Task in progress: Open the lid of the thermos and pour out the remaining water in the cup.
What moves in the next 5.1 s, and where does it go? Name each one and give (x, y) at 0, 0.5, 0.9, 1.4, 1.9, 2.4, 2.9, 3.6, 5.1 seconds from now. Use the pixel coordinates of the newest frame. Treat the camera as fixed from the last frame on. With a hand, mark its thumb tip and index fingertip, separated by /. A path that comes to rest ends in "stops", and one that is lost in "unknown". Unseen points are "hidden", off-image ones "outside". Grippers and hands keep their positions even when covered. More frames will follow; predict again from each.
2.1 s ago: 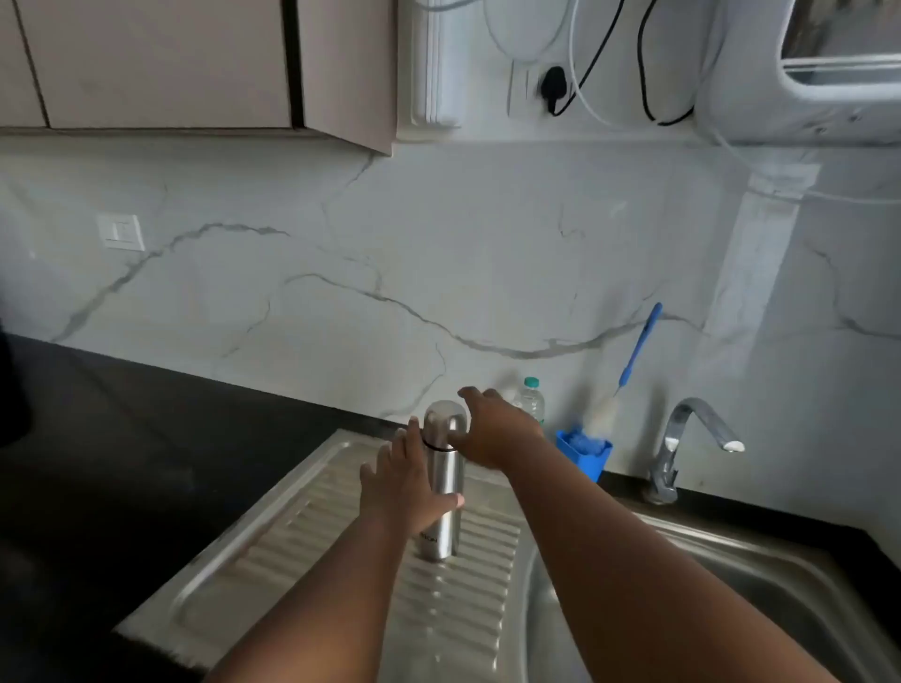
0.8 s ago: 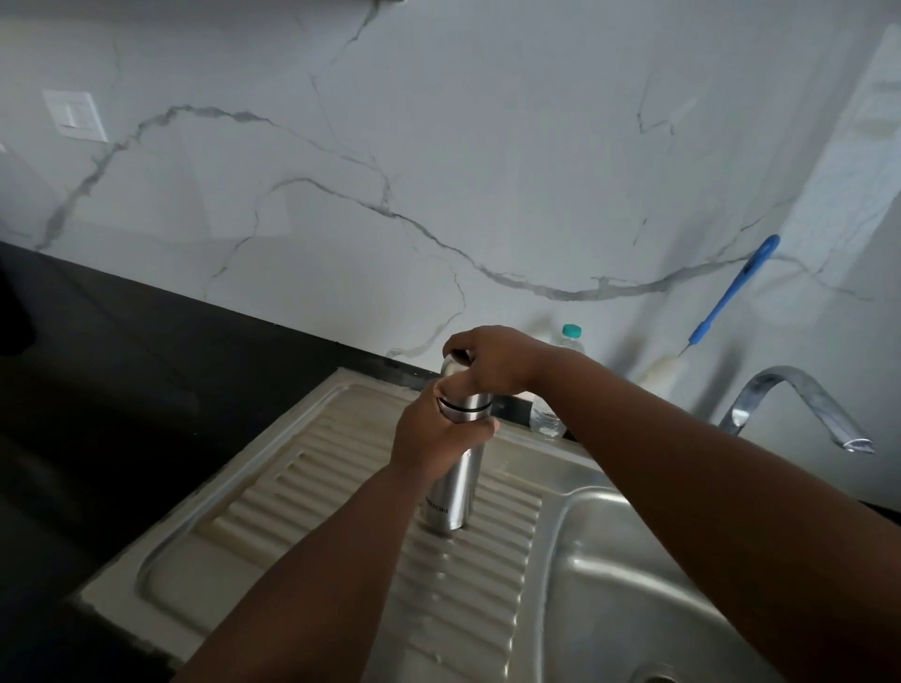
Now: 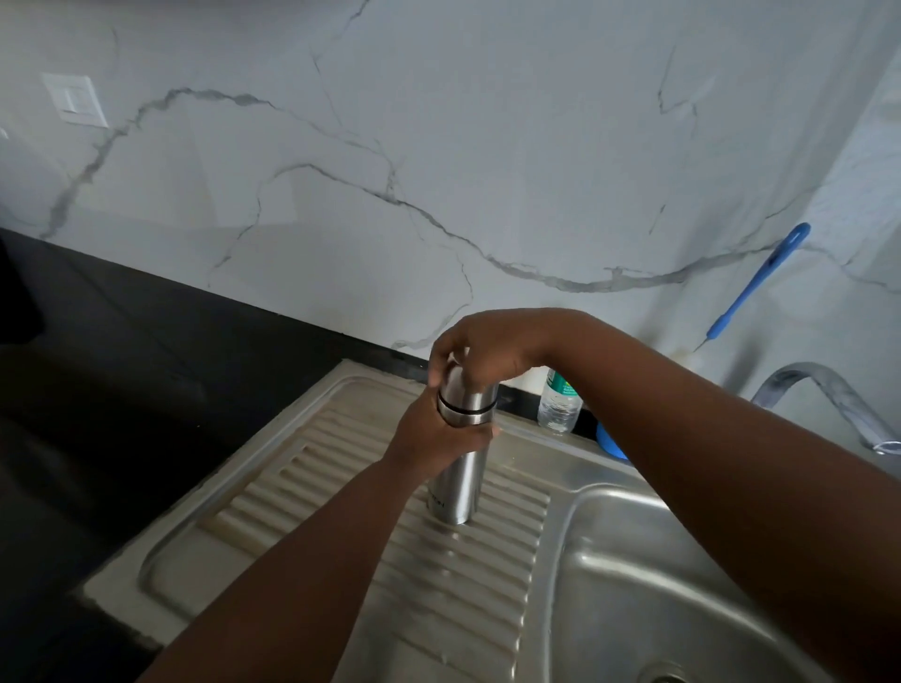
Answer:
steel thermos cup lid: (463, 384) (463, 384) (462, 383) (506, 443) (473, 577) outside outside stops
right hand: (466, 383)/(438, 379) (444, 380)/(427, 363) (449, 387)/(453, 359) (513, 465)/(487, 418) (472, 607)/(446, 536) outside/(402, 668) (446, 599)/(446, 530) (439, 368)/(472, 367) (448, 375)/(483, 381)

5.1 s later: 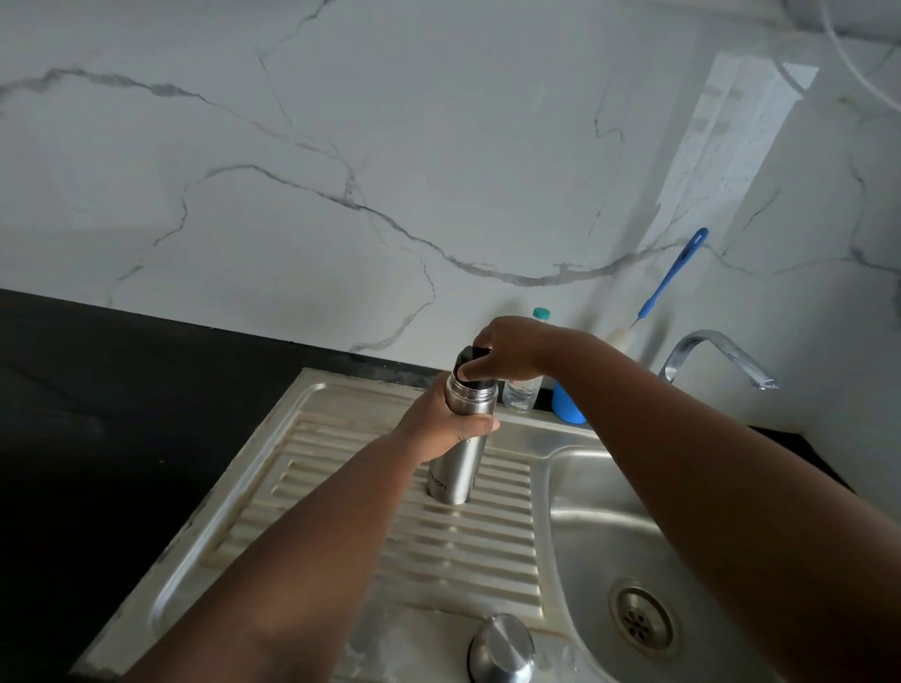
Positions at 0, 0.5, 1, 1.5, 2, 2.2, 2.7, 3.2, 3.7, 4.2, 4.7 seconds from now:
stainless steel thermos body: (460, 449) (460, 449) (461, 448) (459, 449) (460, 446) (459, 451) (459, 440) (459, 440) (459, 437) (552, 445) (694, 520)
black thermos stopper: (473, 363) (475, 369) (473, 362) (472, 365) (475, 341) (473, 375) (408, 621) (412, 631) (423, 630) stops
left hand: (496, 428)/(483, 392) (495, 426)/(482, 390) (495, 425)/(480, 392) (493, 428)/(481, 394) (494, 428)/(479, 392) (488, 427)/(472, 402) (496, 428)/(474, 394) (493, 427)/(470, 393) (498, 438)/(464, 400) (592, 445)/(562, 412) (736, 562)/(697, 497)
right hand: (464, 371)/(490, 373) (449, 366)/(479, 348) (478, 380)/(457, 354) (448, 378)/(459, 330) (489, 359)/(453, 333) (473, 405)/(449, 357) (412, 647)/(382, 586) (414, 658)/(390, 590) (462, 587)/(472, 517) (621, 577)/(617, 526) (756, 602)/(748, 531)

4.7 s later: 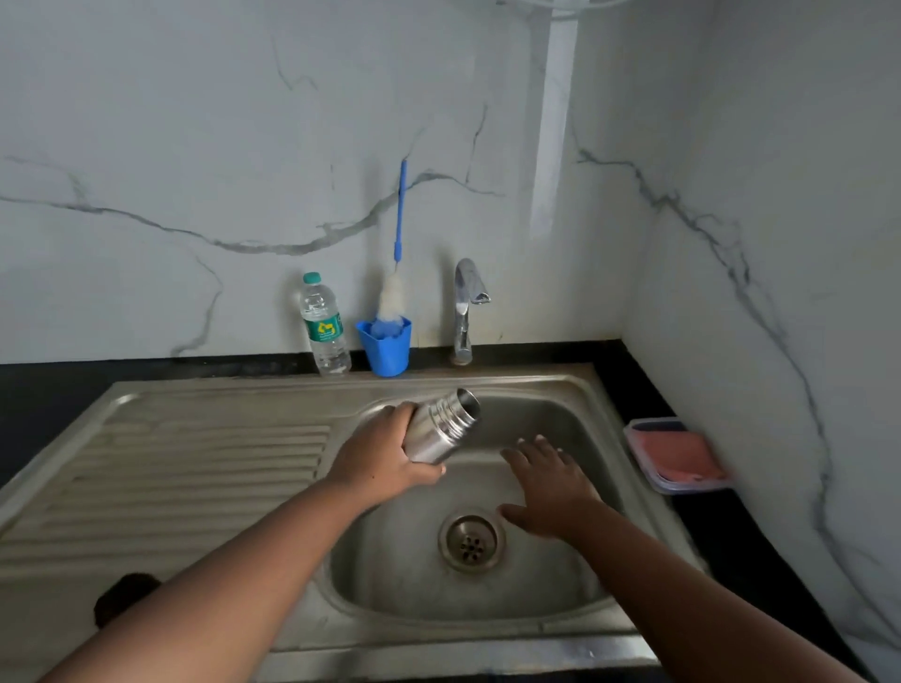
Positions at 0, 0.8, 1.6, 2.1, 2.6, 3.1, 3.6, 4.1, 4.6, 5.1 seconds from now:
stainless steel thermos body: (412, 442) (404, 483) (402, 500) (393, 489) (380, 506) (380, 528) (381, 536) stops
left hand: (446, 471)/(423, 420) (443, 507)/(431, 457) (446, 520)/(434, 467) (439, 508)/(425, 456) (429, 517)/(409, 465) (435, 536)/(412, 479) (439, 547)/(416, 490) (437, 555)/(412, 503) (444, 556)/(414, 505) (440, 545)/(409, 498)
right hand: (496, 503)/(502, 441) (533, 502)/(549, 441) (571, 505)/(576, 451) (574, 507)/(574, 452) (569, 511)/(572, 453) (569, 514)/(570, 453) (570, 515)/(569, 455) stops

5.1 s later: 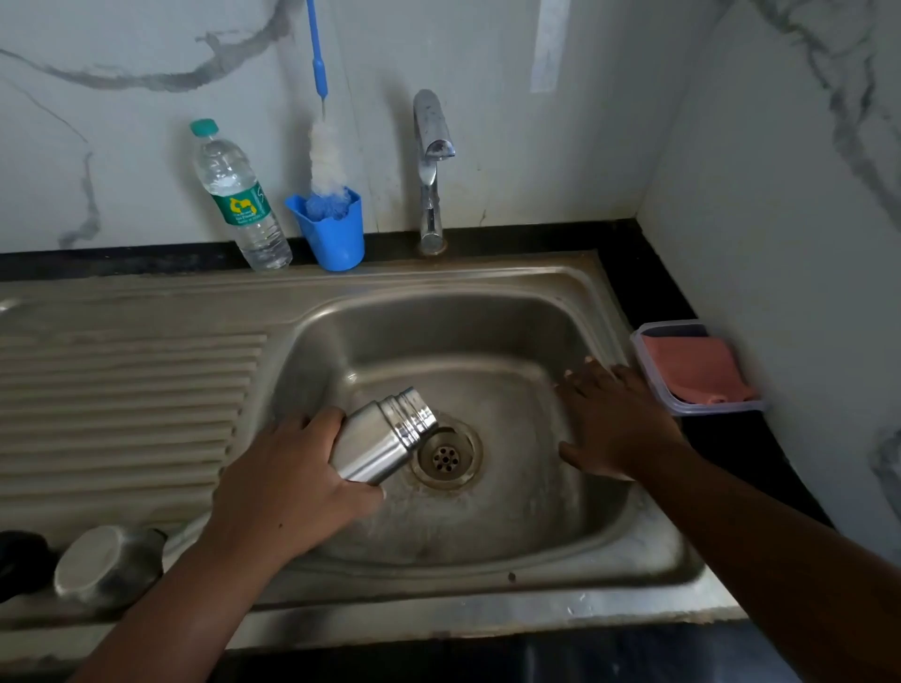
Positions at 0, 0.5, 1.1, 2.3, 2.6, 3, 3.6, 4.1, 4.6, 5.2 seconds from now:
stainless steel thermos body: (301, 482) (309, 491) (306, 492) (310, 494) (311, 496) (313, 497) (311, 493) (314, 497) (318, 497) (323, 498)
left hand: (386, 489)/(350, 430) (393, 497)/(361, 438) (391, 497)/(361, 440) (388, 504)/(363, 450) (387, 510)/(363, 454) (390, 508)/(364, 453) (390, 508)/(365, 452) (393, 512)/(368, 456) (401, 515)/(375, 460) (401, 521)/(382, 464)

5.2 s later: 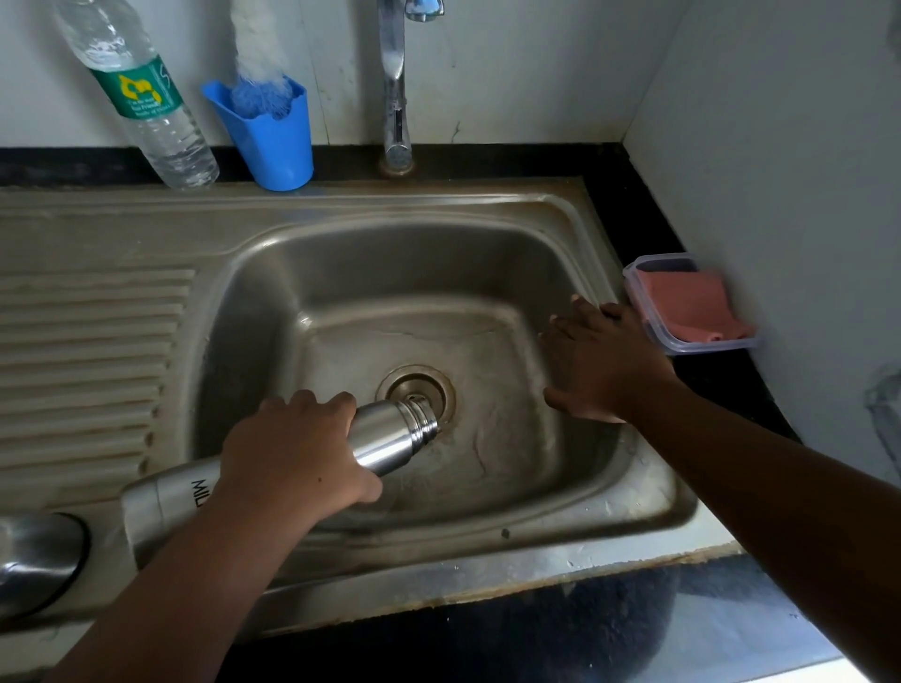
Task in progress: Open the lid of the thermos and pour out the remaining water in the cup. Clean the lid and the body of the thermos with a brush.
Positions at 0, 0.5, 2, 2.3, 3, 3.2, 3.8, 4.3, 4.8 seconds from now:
stainless steel thermos body: (284, 463) (287, 464) hidden (388, 350) (399, 322) (373, 311) (91, 218) outside outside
right hand: (542, 388)/(542, 324) (542, 386)/(543, 323) (542, 386)/(542, 322) (542, 389)/(543, 323) (540, 395)/(540, 323) (541, 393)/(539, 320) (456, 379)/(454, 314) outside outside

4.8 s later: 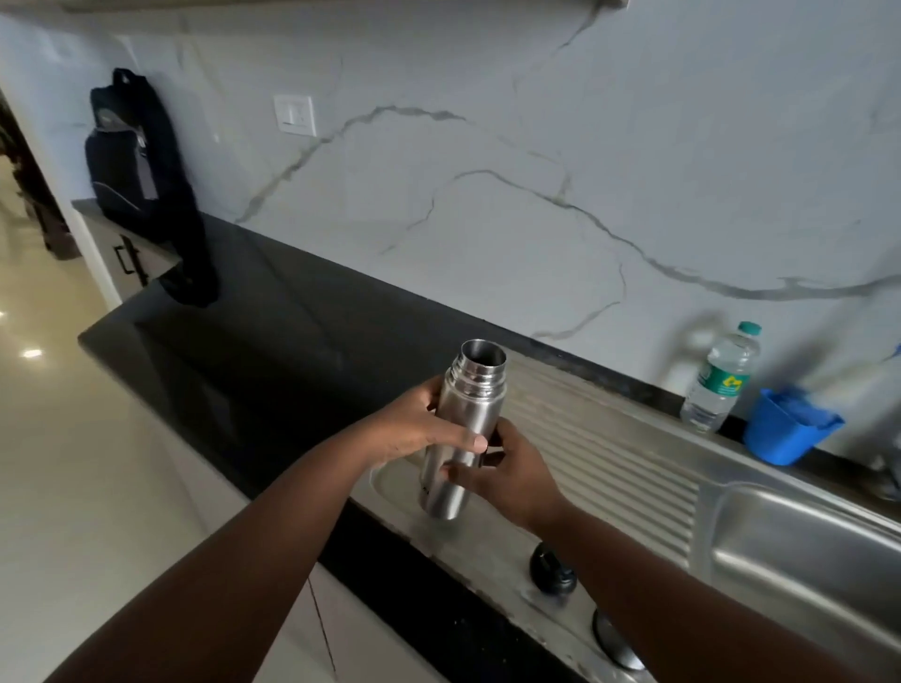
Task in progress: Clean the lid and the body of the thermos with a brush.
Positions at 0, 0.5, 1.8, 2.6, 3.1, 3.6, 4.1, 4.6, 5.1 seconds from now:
stainless steel thermos body: (462, 432) (460, 457) (462, 473) hidden hidden hidden hidden hidden hidden
blue and white bottle brush: (870, 369) (870, 369) (870, 369) (870, 369) outside outside outside outside outside
left hand: (486, 451)/(481, 396) (475, 479)/(477, 426) (611, 350)/(575, 232) (869, 406)/(853, 320) (837, 431)/(778, 367) (821, 427)/(769, 393) (817, 428)/(766, 390) (825, 426)/(775, 341) (813, 442)/(761, 351)
right hand: (447, 469)/(469, 426) (444, 496)/(469, 451) (540, 460)/(562, 399) outside outside outside outside outside outside

